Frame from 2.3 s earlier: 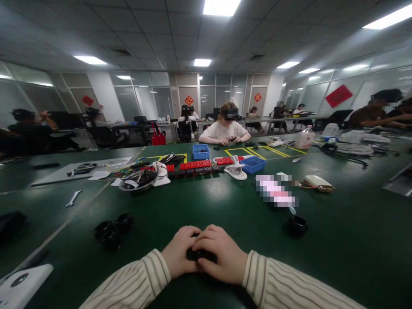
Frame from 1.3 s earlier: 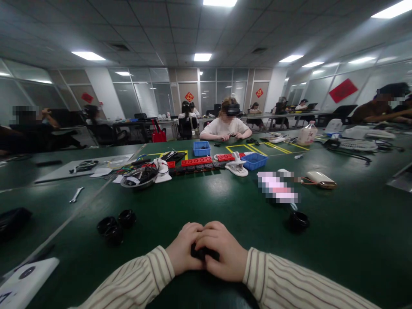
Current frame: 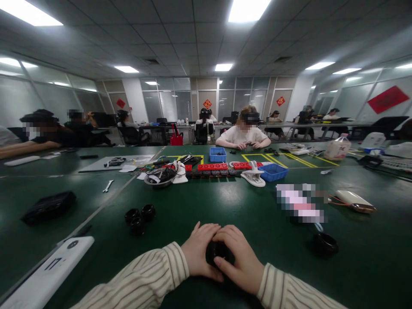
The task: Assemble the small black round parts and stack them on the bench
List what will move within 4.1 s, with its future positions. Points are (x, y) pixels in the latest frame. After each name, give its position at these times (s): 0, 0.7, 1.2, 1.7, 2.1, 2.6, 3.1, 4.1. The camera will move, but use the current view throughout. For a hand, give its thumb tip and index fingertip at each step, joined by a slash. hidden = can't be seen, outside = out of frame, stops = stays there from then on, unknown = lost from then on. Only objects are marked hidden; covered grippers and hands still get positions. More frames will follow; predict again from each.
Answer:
left hand: (222, 278)/(223, 233) (220, 273)/(226, 244) (226, 277)/(218, 241) (219, 274)/(222, 246) (227, 273)/(217, 243) (218, 272)/(222, 248) (230, 277)/(216, 243) (226, 270)/(220, 245)
right hand: (215, 260)/(212, 246) (221, 263)/(210, 264) (212, 256)/(214, 245) (222, 264)/(209, 261) (213, 254)/(215, 243) (222, 261)/(209, 263) (214, 255)/(213, 245) (215, 252)/(215, 247)

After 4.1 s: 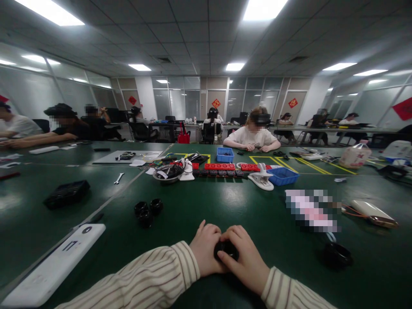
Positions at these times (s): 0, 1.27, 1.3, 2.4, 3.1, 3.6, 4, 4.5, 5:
left hand: (231, 270)/(225, 245) (225, 274)/(228, 248) (225, 274)/(229, 249) (223, 277)/(229, 240) (222, 275)/(225, 253) (234, 284)/(224, 236) (228, 276)/(227, 248) (230, 278)/(224, 232) (224, 273)/(224, 251)
right hand: (221, 251)/(221, 246) (229, 257)/(219, 255) (230, 257)/(219, 256) (227, 258)/(215, 253) (227, 258)/(217, 256) (221, 254)/(219, 242) (225, 256)/(217, 254) (221, 254)/(219, 240) (227, 258)/(218, 255)

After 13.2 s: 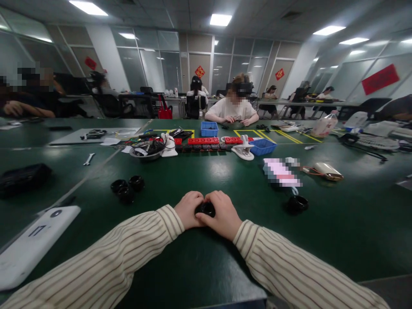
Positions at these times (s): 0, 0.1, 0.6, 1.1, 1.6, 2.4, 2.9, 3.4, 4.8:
left hand: (207, 222)/(206, 206) (205, 221)/(208, 206) (209, 226)/(208, 206) (204, 225)/(212, 208) (209, 226)/(210, 206) (211, 234)/(210, 206) (210, 227)/(211, 207) (206, 219)/(210, 207) (208, 239)/(211, 205)
right hand: (198, 215)/(205, 205) (201, 214)/(204, 205) (200, 218)/(204, 206) (209, 221)/(200, 218) (199, 217)/(204, 207) (209, 203)/(211, 194) (207, 209)/(197, 204) (200, 217)/(202, 205) (204, 218)/(206, 199)

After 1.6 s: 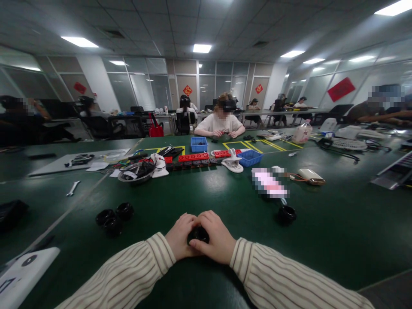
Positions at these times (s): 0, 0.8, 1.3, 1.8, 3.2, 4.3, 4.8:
left hand: (203, 251)/(202, 228) (205, 260)/(202, 228) (203, 252)/(203, 228) (199, 243)/(203, 229) (202, 266)/(204, 226) (203, 253)/(201, 232) (198, 252)/(206, 227)
right hand: (190, 244)/(195, 231) (199, 226)/(202, 215) (197, 234)/(188, 229) (192, 243)/(193, 228) (195, 245)/(196, 223) (189, 245)/(195, 232) (200, 254)/(193, 261)

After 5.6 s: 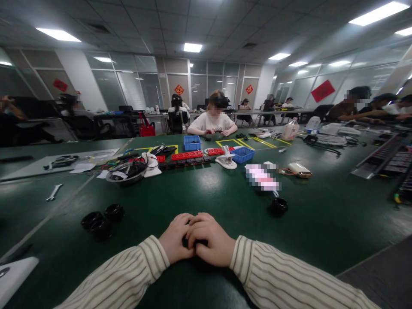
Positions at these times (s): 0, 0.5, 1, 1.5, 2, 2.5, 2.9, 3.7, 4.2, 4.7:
black round threaded assembly: (193, 242) (197, 234) (196, 249) (195, 237) (195, 247) (197, 235) (194, 238) (197, 233) (196, 241) (199, 234)
left hand: (195, 249)/(200, 235) (201, 253)/(201, 222) (199, 253)/(204, 236) (202, 251)/(201, 228) (192, 253)/(202, 235) (200, 254)/(199, 231) (194, 253)/(201, 234) (195, 239)/(196, 227) (198, 249)/(205, 225) (194, 248)/(199, 221)
right hand: (198, 246)/(193, 252) (187, 241)/(195, 225) (187, 258)/(192, 258) (186, 246)/(195, 228) (197, 252)/(185, 252) (190, 237)/(197, 225) (200, 240)/(187, 237) (190, 243)/(193, 223) (191, 245)/(184, 243) (195, 242)/(191, 220)

